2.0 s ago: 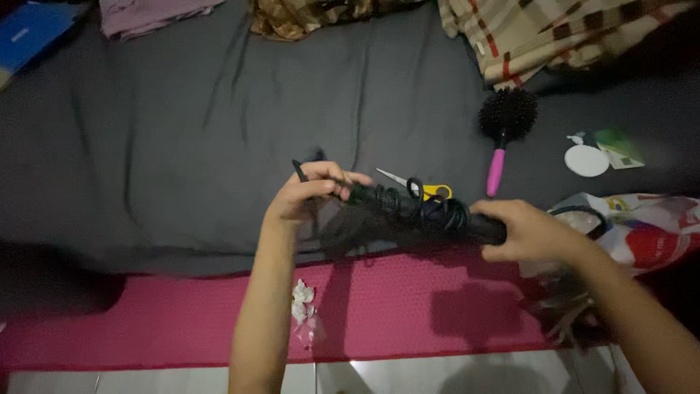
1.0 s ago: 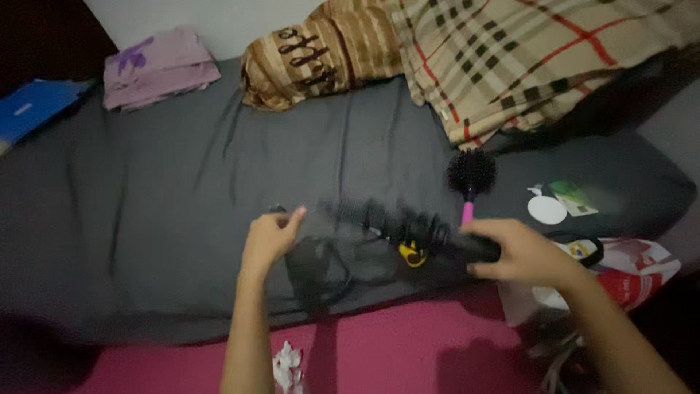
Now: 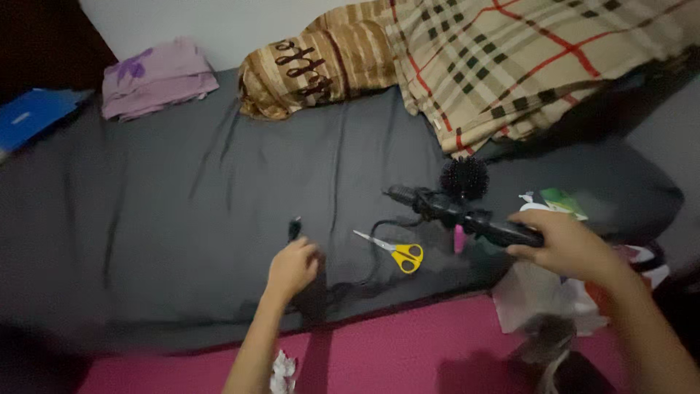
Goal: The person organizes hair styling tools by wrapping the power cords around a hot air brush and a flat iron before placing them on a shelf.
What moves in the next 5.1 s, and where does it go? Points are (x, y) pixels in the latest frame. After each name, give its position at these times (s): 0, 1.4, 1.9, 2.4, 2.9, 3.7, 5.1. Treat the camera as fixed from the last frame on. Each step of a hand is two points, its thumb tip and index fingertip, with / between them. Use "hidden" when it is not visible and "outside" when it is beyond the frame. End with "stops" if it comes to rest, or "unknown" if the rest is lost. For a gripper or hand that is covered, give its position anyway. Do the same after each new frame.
black hair iron with power cord: (487, 225) (444, 260) (460, 271) (460, 283) (449, 245) (453, 222) (465, 283)
left hand: (317, 252)/(316, 244) (390, 254)/(392, 236) (334, 233)/(330, 248) (362, 261)/(384, 223) (411, 266)/(407, 236) (360, 233)/(351, 232) (384, 266)/(376, 276)
right hand: (505, 252)/(510, 226) (467, 268)/(444, 245) (515, 275)/(470, 252) (490, 284)/(448, 271) (479, 250)/(452, 220) (462, 233)/(444, 209) (485, 301)/(475, 280)

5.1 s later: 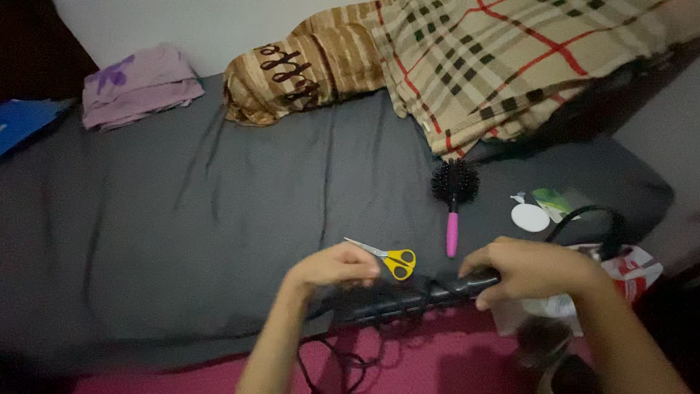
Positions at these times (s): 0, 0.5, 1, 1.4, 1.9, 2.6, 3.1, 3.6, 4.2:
black hair iron with power cord: (459, 290) (453, 280) (491, 247) (459, 272) (504, 274) (465, 156) (456, 172) (455, 183) (453, 190)
left hand: (376, 274)/(369, 285) (421, 304)/(431, 270) (352, 272)/(339, 268) (374, 236)/(387, 234) (391, 278)/(390, 282) (409, 232)/(413, 216) (424, 257)/(407, 209) (439, 280)/(429, 259) (443, 301)/(439, 286)
right hand: (481, 309)/(469, 286) (462, 300)/(444, 269) (500, 260)/(500, 235) (479, 282)/(457, 253) (497, 268)/(490, 245) (476, 175)/(460, 162) (434, 192)/(434, 179) (460, 212)/(424, 190) (473, 180)/(431, 195)

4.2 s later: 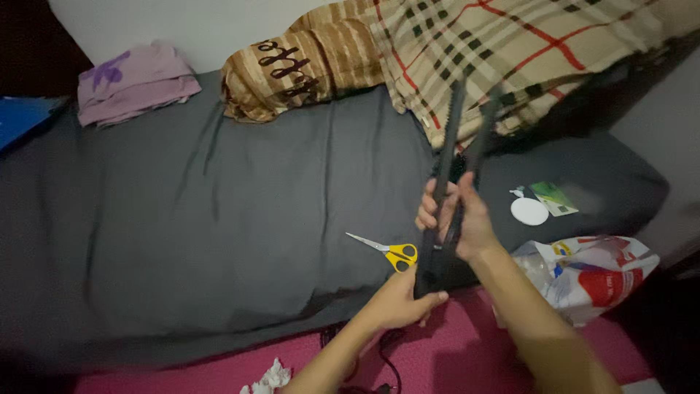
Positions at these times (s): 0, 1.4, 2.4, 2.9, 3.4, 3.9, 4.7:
black hair iron with power cord: (454, 186) (446, 199) (412, 187) (370, 207) (433, 177) (408, 218) (433, 314)
left hand: (444, 297)/(440, 281) (341, 264)/(332, 258) (429, 279)/(429, 234) (396, 223)/(402, 202) (405, 262)/(408, 268) (365, 234)/(370, 237) (351, 252)/(333, 250)
right hand: (474, 175)/(432, 191) (476, 224)/(493, 248) (478, 225)/(439, 254) (451, 237)/(414, 265) (479, 217)/(484, 237) (481, 262)/(496, 268) (545, 320)/(525, 306)

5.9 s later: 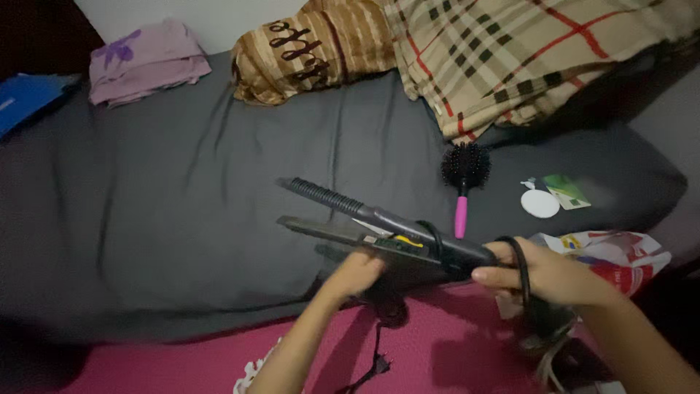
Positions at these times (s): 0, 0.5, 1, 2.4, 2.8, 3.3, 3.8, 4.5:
black hair iron with power cord: (399, 239) (371, 237) (376, 233) (404, 241) (432, 188) (451, 184) (422, 280) (427, 197)
left hand: (386, 254)/(391, 245) (344, 244)/(358, 199) (352, 222)/(363, 207) (353, 235)/(357, 227) (372, 243)/(365, 249) (378, 244)/(368, 242) (358, 235)/(354, 223) (388, 220)/(389, 203)
right hand: (475, 277)/(490, 285) (456, 273)/(462, 279) (481, 258)/(439, 238) (455, 290)/(457, 265) (471, 243)/(486, 219) (481, 232)/(501, 203) (496, 311)/(489, 276) (482, 260)/(472, 250)

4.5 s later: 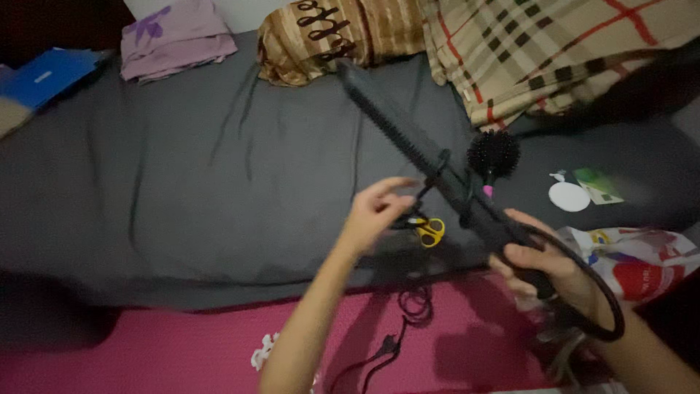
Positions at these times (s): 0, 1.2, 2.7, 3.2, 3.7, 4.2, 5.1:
black hair iron with power cord: (451, 186) (532, 139) (483, 169) (480, 175) (489, 181) (445, 206) (418, 227)
left hand: (408, 208)/(409, 190) (386, 233)/(394, 242) (409, 221)/(406, 226) (406, 231)/(392, 229) (434, 253)/(426, 249) (432, 251)/(436, 225) (408, 239)/(435, 208)
right hand: (507, 254)/(495, 243) (558, 200)/(553, 223) (520, 232)/(534, 224) (518, 228)/(527, 229) (547, 219)/(541, 254) (497, 243)/(502, 273) (477, 269)/(459, 262)

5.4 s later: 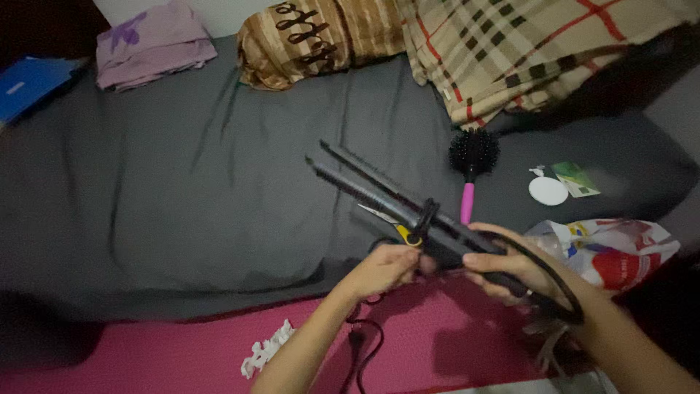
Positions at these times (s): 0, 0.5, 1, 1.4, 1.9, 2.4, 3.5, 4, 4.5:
black hair iron with power cord: (424, 224) (450, 208) (424, 253) (408, 303) (425, 220) (408, 224) (413, 224) (430, 218) (441, 258)
left hand: (411, 256)/(417, 266) (402, 260)/(390, 274) (373, 223)/(363, 213) (403, 262)/(403, 259) (383, 229)/(393, 239) (367, 210)/(374, 217) (398, 230)/(411, 209) (407, 243)/(414, 255) (348, 215)/(338, 202)
right hand: (466, 259)/(466, 256) (478, 242)/(496, 210) (475, 293)/(475, 263) (492, 343)/(456, 292) (481, 272)/(466, 249) (465, 279)/(457, 255) (460, 273)/(455, 252) (467, 257)/(469, 237) (500, 297)/(501, 266)

